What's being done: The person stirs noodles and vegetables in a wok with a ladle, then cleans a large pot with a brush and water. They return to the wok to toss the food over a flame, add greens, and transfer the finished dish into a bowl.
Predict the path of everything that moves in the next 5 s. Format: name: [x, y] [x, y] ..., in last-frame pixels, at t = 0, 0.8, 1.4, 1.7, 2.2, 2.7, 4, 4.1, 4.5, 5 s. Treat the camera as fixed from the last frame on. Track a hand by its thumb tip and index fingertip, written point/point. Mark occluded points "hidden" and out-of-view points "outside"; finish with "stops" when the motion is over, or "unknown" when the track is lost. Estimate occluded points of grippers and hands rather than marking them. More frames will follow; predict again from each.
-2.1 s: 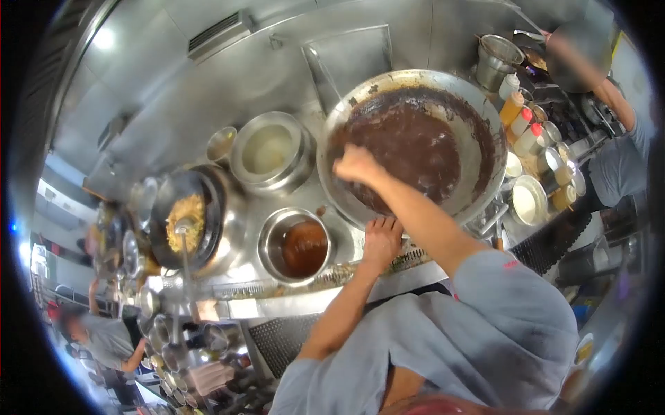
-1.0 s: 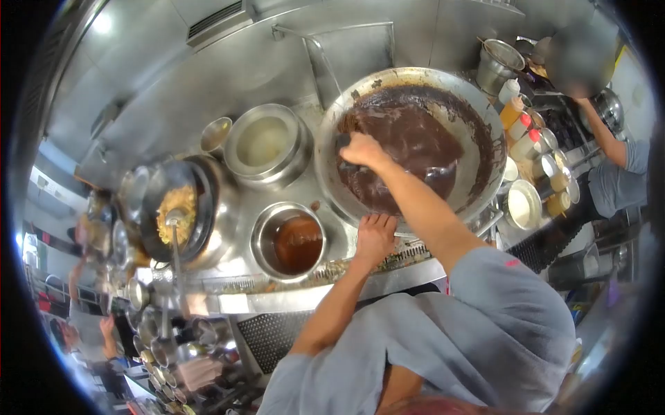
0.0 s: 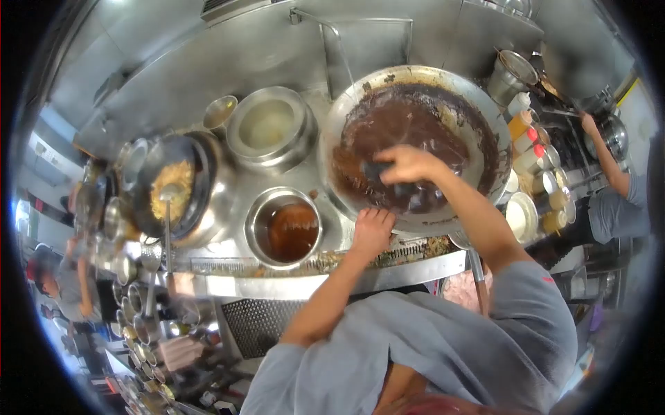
bamboo wok brush with black handle: [364, 169] [376, 186] [473, 166] [478, 161] [471, 164] [451, 163] [346, 150] [340, 167] [339, 168] [346, 143]
left hand: [391, 234]/[391, 220] [394, 234]/[391, 217] [356, 168]/[351, 165] [384, 151]/[381, 151] [340, 172]/[346, 166] [332, 197]/[346, 186] [366, 224]/[368, 206] stops
right hand: [383, 176]/[377, 156] [395, 192]/[386, 173] [483, 199]/[488, 175] [485, 197]/[493, 175] [478, 199]/[491, 175] [454, 212]/[471, 187] [345, 170]/[354, 158] [344, 185]/[353, 171] [346, 178]/[354, 166] [349, 162]/[357, 154]

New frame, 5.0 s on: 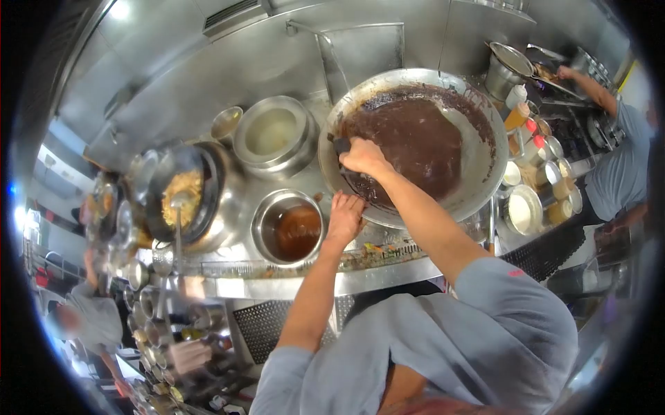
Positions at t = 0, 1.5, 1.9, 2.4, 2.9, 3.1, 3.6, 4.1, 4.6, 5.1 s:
bamboo wok brush with black handle: [342, 144] [351, 172] [345, 171] [347, 150] [349, 146] [358, 160] [379, 181] [349, 171] [345, 142] [341, 145]
small steel pot of brown sauce: [288, 227] [284, 229] [264, 227] [256, 228] stops
left hand: [363, 218]/[365, 205] [321, 212]/[313, 195] [302, 209]/[294, 192] [331, 214]/[321, 184] [345, 208]/[349, 194] [350, 212]/[355, 202] [414, 231]/[415, 226] [393, 228]/[390, 209] [373, 219]/[373, 207] [374, 219]/[373, 207]
right hand: [346, 161]/[354, 153] [362, 184]/[364, 169] [357, 185]/[363, 168] [348, 161]/[353, 153] [352, 157]/[361, 148] [366, 173]/[374, 162] [397, 198]/[398, 179] [357, 181]/[364, 170] [345, 163]/[356, 153] [346, 155]/[356, 145]

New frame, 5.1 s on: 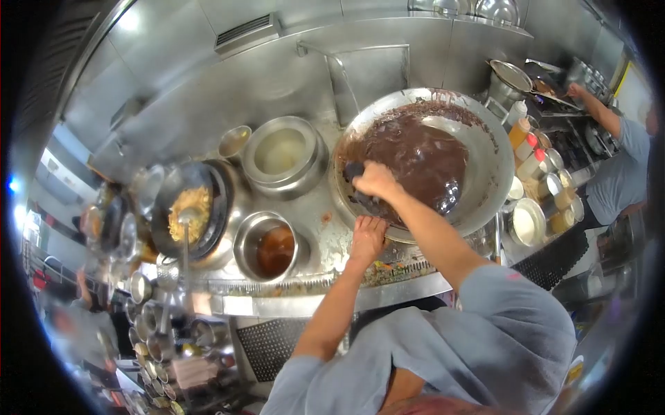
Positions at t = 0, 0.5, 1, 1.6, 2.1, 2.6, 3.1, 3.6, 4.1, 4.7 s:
bamboo wok brush with black handle: [353, 165] [364, 142] [352, 156] [359, 139] [390, 119] [365, 138] [369, 138] [354, 146] [353, 176] [353, 168]
right hand: [359, 175]/[367, 165] [360, 159]/[370, 154] [359, 163]/[372, 153] [360, 150]/[373, 142] [376, 137]/[389, 130] [365, 153]/[378, 140] [368, 152]/[378, 140] [356, 169]/[362, 153] [362, 184]/[363, 165] [362, 181]/[366, 169]

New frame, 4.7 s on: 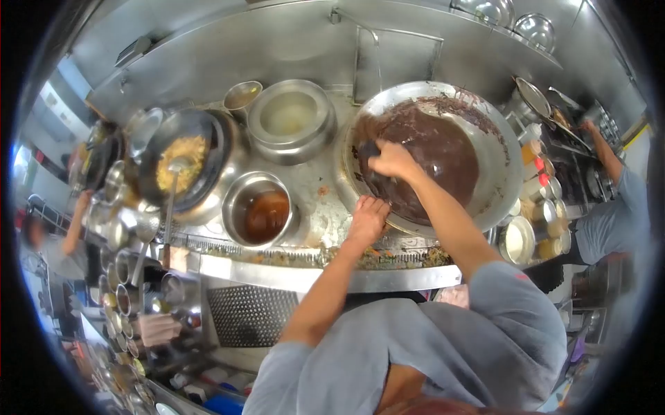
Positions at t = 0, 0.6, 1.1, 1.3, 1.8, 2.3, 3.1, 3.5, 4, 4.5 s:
bamboo wok brush with black handle: [367, 145] [374, 128] [364, 138] [394, 113] [414, 106] [462, 181] [490, 155] [387, 169] [372, 119] [374, 116]
left hand: [385, 222]/[387, 211] [385, 224]/[388, 212] [384, 222]/[388, 210] [385, 223]/[388, 210] [369, 216]/[381, 193] [342, 170]/[361, 162] [402, 230]/[406, 226] [437, 235]/[440, 227] [364, 209]/[375, 194] [365, 206]/[375, 195]
right hand: [375, 161]/[380, 149] [377, 151]/[379, 138] [366, 148]/[375, 140] [381, 127]/[390, 124] [413, 119]/[417, 115] [448, 218]/[474, 198] [491, 176]/[499, 163] [396, 190]/[399, 177] [367, 131]/[381, 128] [367, 134]/[382, 123]

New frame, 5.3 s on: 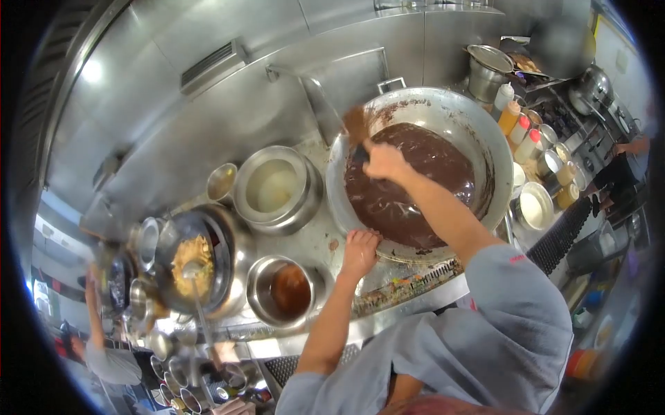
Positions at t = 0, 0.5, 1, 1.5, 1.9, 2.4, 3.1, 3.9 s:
bamboo wok brush with black handle: [361, 141] [348, 156] [357, 141] [350, 151] [346, 174] [379, 140] [362, 164] [463, 165]
large metal pot with loop handles: [420, 174] [413, 175] [417, 175] [417, 174] [415, 174] [417, 176] [418, 177] [431, 165]
left hand: [374, 251]/[380, 238] [375, 253]/[380, 239] [377, 251]/[382, 238] [375, 249]/[380, 236] [374, 249]/[381, 236] [376, 251]/[381, 238] [377, 252]/[381, 240] [360, 132]/[346, 112]
right hand: [365, 168]/[368, 146] [362, 177]/[355, 151] [365, 164]/[367, 147] [360, 177]/[361, 155] [357, 187]/[359, 164] [373, 165]/[379, 153] [365, 184]/[367, 169] [473, 201]/[476, 167]

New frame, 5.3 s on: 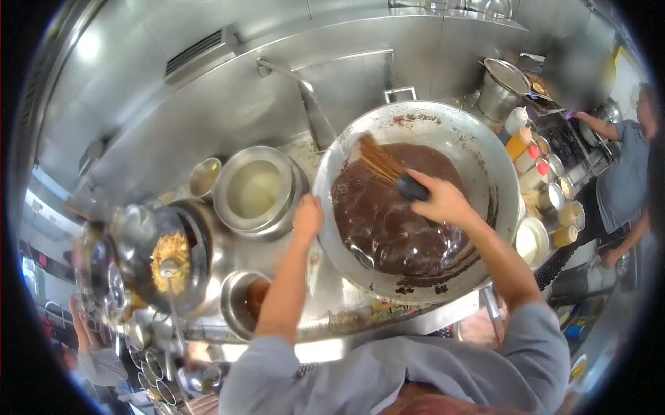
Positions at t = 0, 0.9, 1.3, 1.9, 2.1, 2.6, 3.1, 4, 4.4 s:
bamboo wok brush with black handle: [396, 175] [365, 155] [377, 131] [341, 141] [326, 159] [343, 207] [330, 174] [366, 148] [338, 191]
large metal pot with loop handles: [416, 202] [410, 207] [407, 208] [389, 214] [391, 209] [399, 213] [399, 215] [409, 207] [420, 214]
left hand: [319, 199]/[313, 200] [323, 216]/[310, 206] [323, 216]/[311, 207] [324, 215]/[316, 212] [322, 202]/[313, 201] [316, 206]/[309, 209] [324, 243]/[322, 249] [309, 190]/[296, 193] [323, 227]/[318, 235]
right hand: [418, 206]/[412, 172] [380, 181]/[379, 158] [383, 152]/[381, 139] [359, 145]/[355, 136] [347, 156]/[345, 146] [356, 221]/[352, 193] [326, 206]/[337, 179] [350, 179]/[366, 154] [345, 215]/[352, 188]

